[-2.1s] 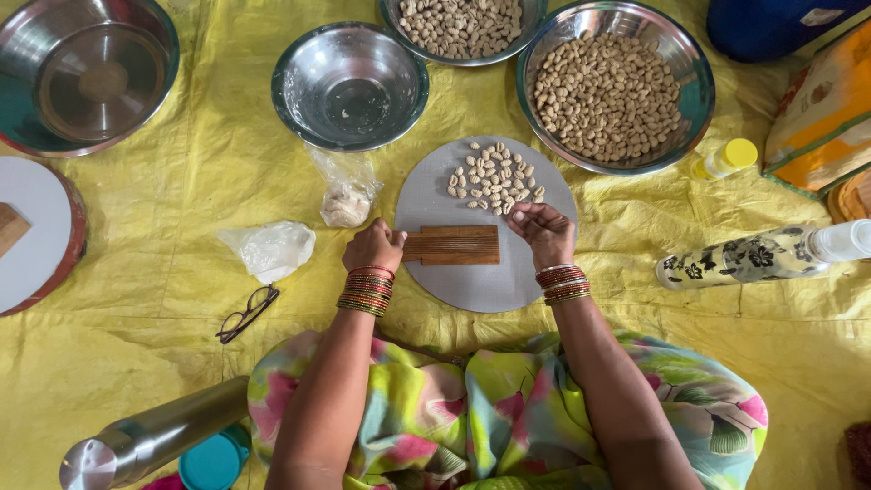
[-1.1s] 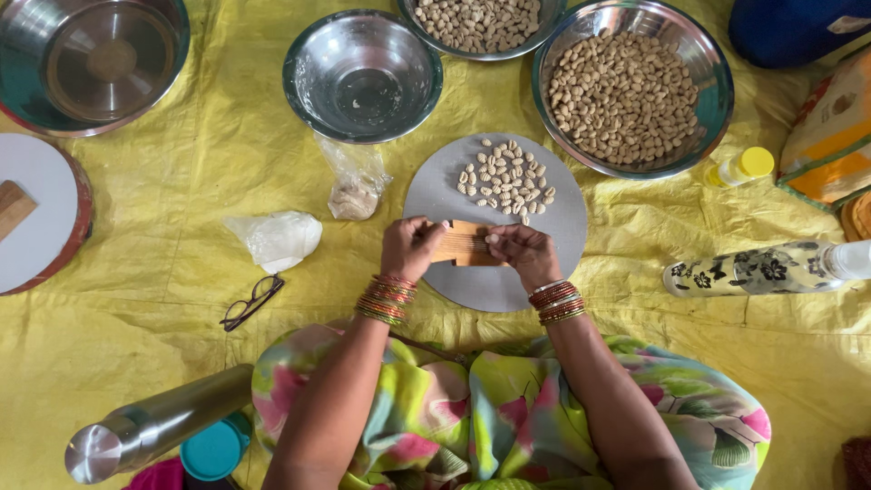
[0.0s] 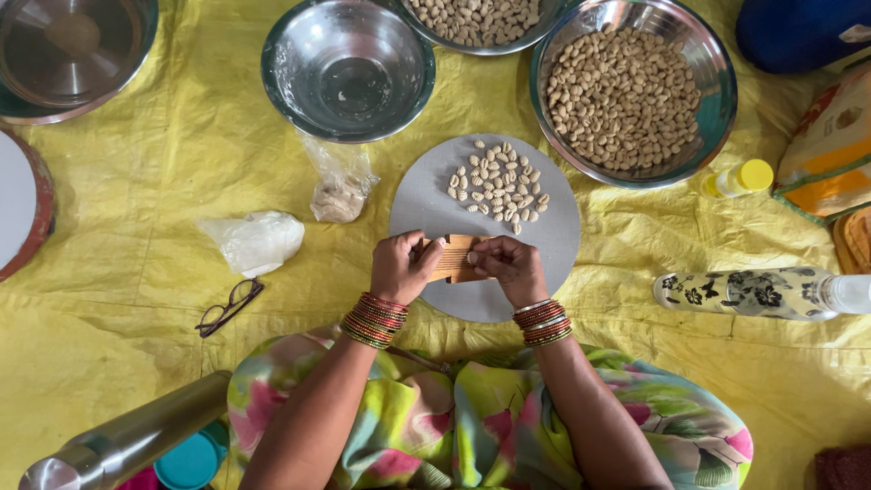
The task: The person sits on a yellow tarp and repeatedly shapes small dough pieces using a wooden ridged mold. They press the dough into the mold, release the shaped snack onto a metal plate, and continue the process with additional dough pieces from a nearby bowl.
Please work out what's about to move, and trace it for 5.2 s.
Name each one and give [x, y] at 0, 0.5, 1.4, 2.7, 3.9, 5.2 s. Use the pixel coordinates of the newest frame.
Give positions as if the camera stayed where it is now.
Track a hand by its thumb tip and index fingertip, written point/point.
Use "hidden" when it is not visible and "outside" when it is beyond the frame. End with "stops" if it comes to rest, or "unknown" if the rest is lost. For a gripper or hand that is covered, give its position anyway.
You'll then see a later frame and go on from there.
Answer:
left hand: [442, 240]/[426, 260] [441, 239]/[424, 259] [434, 232]/[420, 246] [453, 235]/[453, 210] [458, 241]/[459, 249] [407, 224]/[387, 217]
right hand: [482, 258]/[479, 249] [489, 254]/[486, 248] [503, 252]/[499, 246] [471, 247]/[467, 229] [484, 232]/[475, 232] [507, 223]/[503, 214]

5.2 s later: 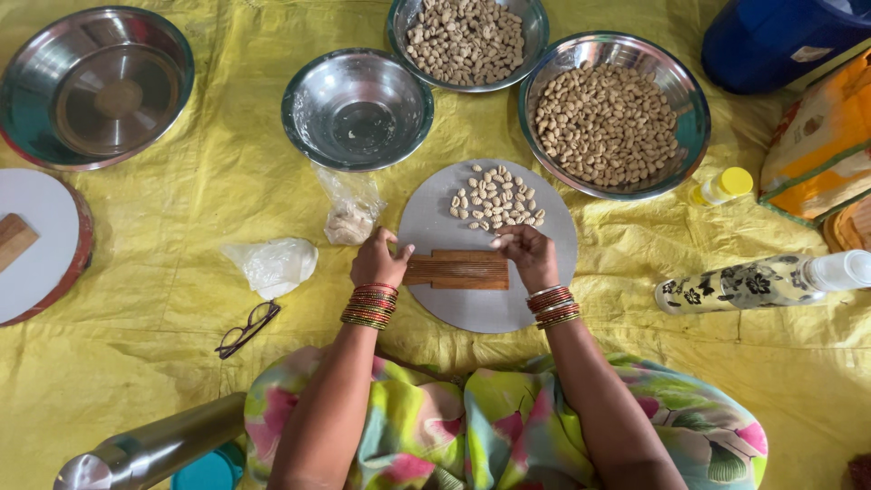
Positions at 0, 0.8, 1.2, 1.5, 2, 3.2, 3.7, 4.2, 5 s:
ridged wooden mold: [461, 269] [455, 265] [455, 264] [453, 262] [450, 260] [455, 260] [35, 62] [455, 260] [456, 261]
small dough piece: [497, 244] [486, 252] [490, 246] [499, 238] [475, 254] [480, 250] [477, 253] [474, 256] [482, 255]
left hand: [411, 246]/[392, 241] [421, 242]/[400, 256] [433, 246]/[416, 259] [432, 243]/[409, 259] [434, 240]/[410, 256] [434, 245]/[409, 258] [434, 240]/[410, 254] [442, 246]/[413, 257] [438, 246]/[411, 259]
right hand: [504, 240]/[499, 232] [489, 245]/[481, 247] [491, 242]/[489, 243] [496, 236]/[490, 244] [480, 254]/[477, 249] [484, 249]/[480, 243] [478, 255]/[474, 250] [481, 258]/[478, 249] [489, 254]/[486, 250]

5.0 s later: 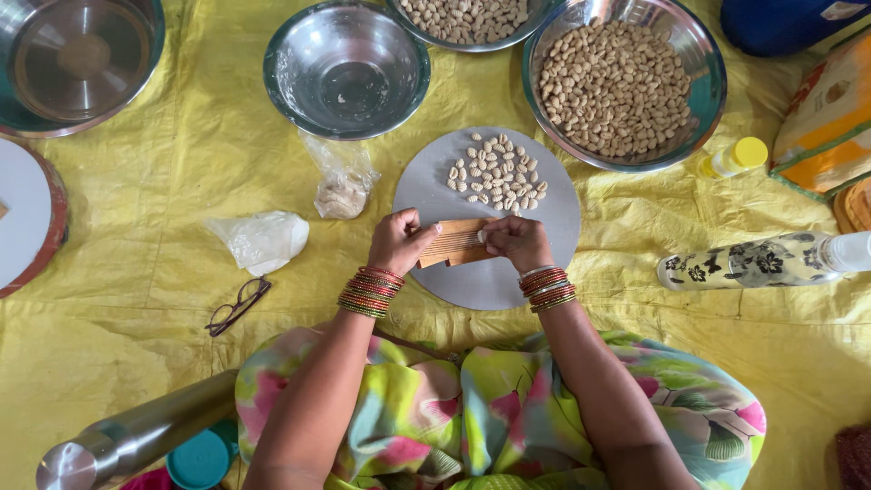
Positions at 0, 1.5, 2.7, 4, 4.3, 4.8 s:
left hand: [438, 227]/[410, 240] [430, 227]/[404, 241] [454, 228]/[457, 211] [458, 235]/[461, 254] [458, 240]/[459, 255] [431, 245]/[438, 225]
right hand: [490, 235]/[487, 230] [504, 227]/[498, 225] [452, 258]/[446, 236] [472, 251]/[462, 241] [469, 249]/[468, 243] [524, 207]/[525, 199]

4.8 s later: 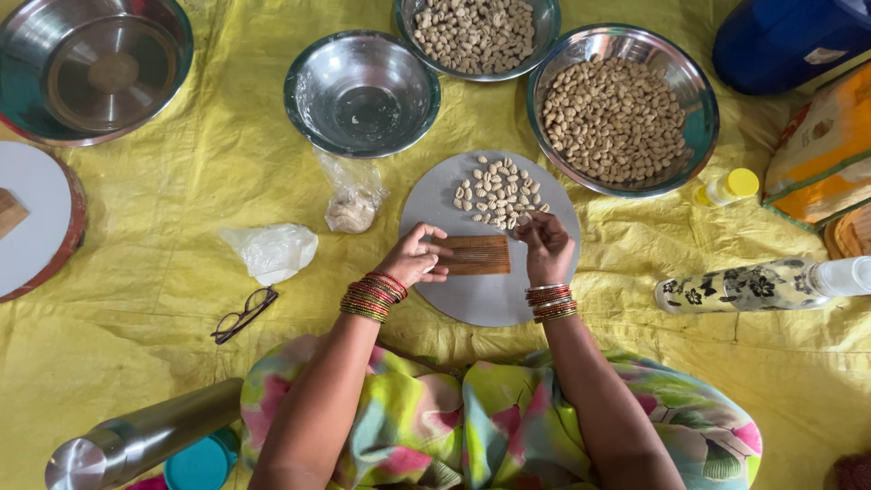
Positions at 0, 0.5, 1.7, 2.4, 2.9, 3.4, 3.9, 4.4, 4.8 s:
small dough piece: [524, 220] [522, 220] [503, 223] [512, 228] [504, 225] stops
left hand: [435, 256]/[443, 237] [420, 217]/[423, 239] [439, 234]/[426, 241] stops
right hand: [527, 223]/[528, 214] [525, 221]/[526, 215] [508, 224]/[499, 224] [524, 221]/[516, 225] [513, 229]/[510, 215] [511, 230]/[510, 215] [515, 222]/[512, 217] stops

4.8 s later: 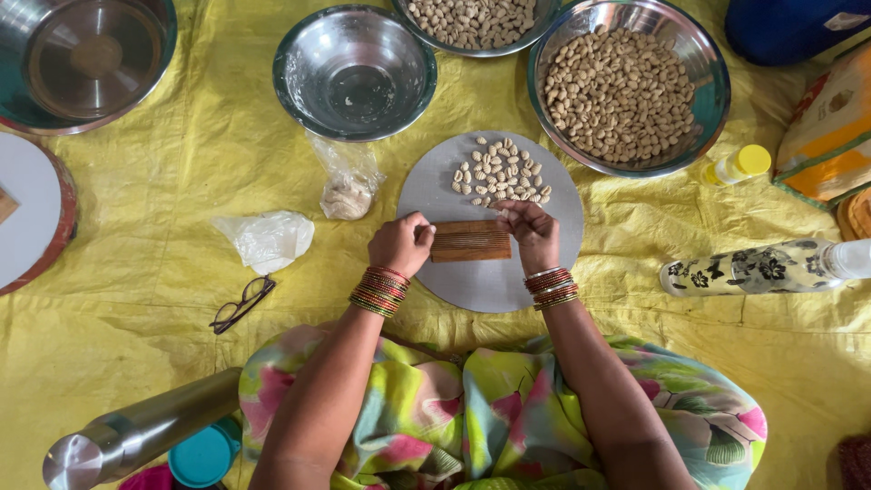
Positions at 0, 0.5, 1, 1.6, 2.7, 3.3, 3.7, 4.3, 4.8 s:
small dough piece: [501, 211] [499, 215] [489, 230] [494, 221] [491, 222] [481, 231] [479, 231] [485, 233] [490, 233]
left hand: [431, 228]/[425, 231] [413, 233]/[387, 239] [422, 241]/[395, 248] [432, 217]/[423, 231] [434, 216]/[422, 231] [440, 221]/[431, 232] [438, 220]/[430, 231] [437, 221]/[427, 230] [435, 222]/[423, 232]
right hand: [513, 212]/[506, 210] [511, 217]/[505, 209] [489, 228]/[484, 222] [496, 217]/[492, 210] [493, 221]/[488, 214] [484, 233]/[482, 222] [485, 234]/[485, 224] [496, 231]/[492, 225] [500, 234]/[499, 227]

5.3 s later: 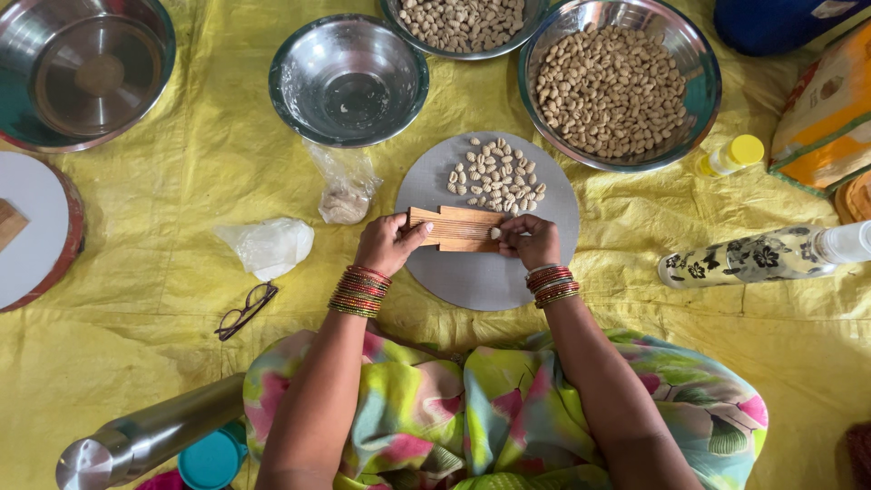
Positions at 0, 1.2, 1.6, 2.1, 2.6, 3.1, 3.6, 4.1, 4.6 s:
small dough piece: [495, 233] [508, 226] [523, 216] [524, 210] hidden hidden hidden hidden hidden
left hand: [430, 226]/[420, 230] [404, 240]/[388, 245] [405, 231]/[390, 240] [447, 238]/[442, 246] [442, 221]/[455, 212] [457, 234]/[470, 248] [458, 237]/[464, 257] [457, 240]/[458, 256] [432, 246]/[442, 227]
right hand: [505, 233]/[503, 228] [511, 228]/[506, 222] [543, 209]/[533, 207] [540, 197]/[538, 196] [448, 266]/[451, 238] [469, 251]/[461, 242] [471, 240]/[468, 236] [472, 239]/[468, 233] [526, 206]/[524, 197]

